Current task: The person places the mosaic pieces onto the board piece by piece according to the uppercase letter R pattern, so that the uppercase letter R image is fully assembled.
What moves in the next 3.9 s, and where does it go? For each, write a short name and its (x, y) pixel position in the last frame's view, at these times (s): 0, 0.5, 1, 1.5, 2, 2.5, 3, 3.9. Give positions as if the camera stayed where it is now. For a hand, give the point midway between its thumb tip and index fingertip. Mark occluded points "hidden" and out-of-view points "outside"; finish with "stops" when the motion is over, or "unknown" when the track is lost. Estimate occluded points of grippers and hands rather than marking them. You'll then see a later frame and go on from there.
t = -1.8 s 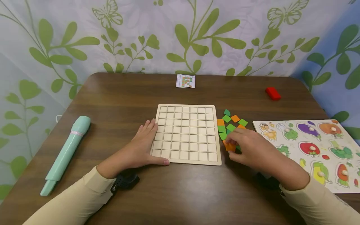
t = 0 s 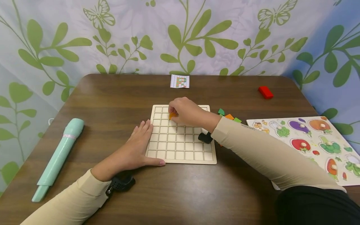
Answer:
right hand: (174, 116) (173, 116) (174, 118) (175, 117) (183, 115) (195, 115) (207, 117) (222, 116)

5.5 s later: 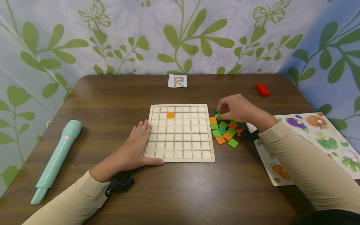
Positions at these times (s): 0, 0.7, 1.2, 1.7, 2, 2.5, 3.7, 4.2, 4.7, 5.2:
light green square mosaic tile: (218, 116) (218, 116) (218, 115) (216, 114) (216, 113) (213, 111) (197, 110) (188, 111) (181, 114) (178, 115)
right hand: (222, 116) (221, 117) (221, 117) (220, 115) (219, 115) (217, 111) (200, 112) (190, 113) (184, 115) (181, 115)

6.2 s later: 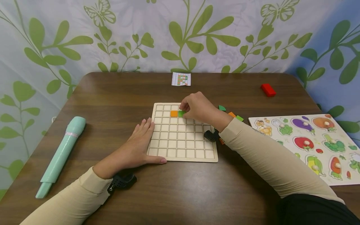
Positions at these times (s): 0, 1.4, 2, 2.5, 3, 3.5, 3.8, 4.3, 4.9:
right hand: (185, 114) (206, 106) (218, 109) (225, 110) (229, 111) (232, 113) (232, 114) (233, 116) (232, 117)

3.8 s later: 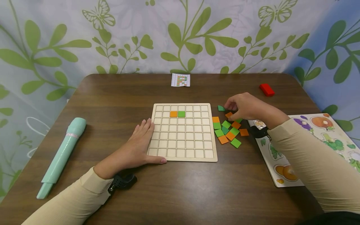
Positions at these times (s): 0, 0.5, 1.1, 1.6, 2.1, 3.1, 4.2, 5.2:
orange square mosaic tile: (229, 115) (229, 115) (228, 115) (227, 115) (226, 115) (218, 111) (194, 114) (189, 114)
right hand: (230, 115) (231, 116) (230, 118) (230, 117) (229, 118) (220, 111) (195, 117) (190, 117)

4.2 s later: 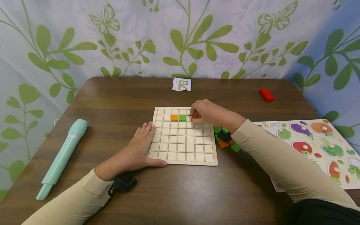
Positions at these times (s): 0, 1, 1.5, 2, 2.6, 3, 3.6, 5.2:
right hand: (196, 119) (191, 119) (199, 109) (206, 108) (215, 109) (220, 111) stops

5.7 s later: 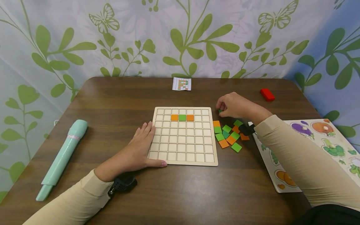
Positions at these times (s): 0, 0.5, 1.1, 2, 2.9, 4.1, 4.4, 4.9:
dark green mosaic tile: (220, 111) (220, 111) (218, 110) (212, 110) (200, 114) (196, 116) stops
right hand: (222, 113) (221, 112) (219, 112) (212, 112) (201, 116) unknown

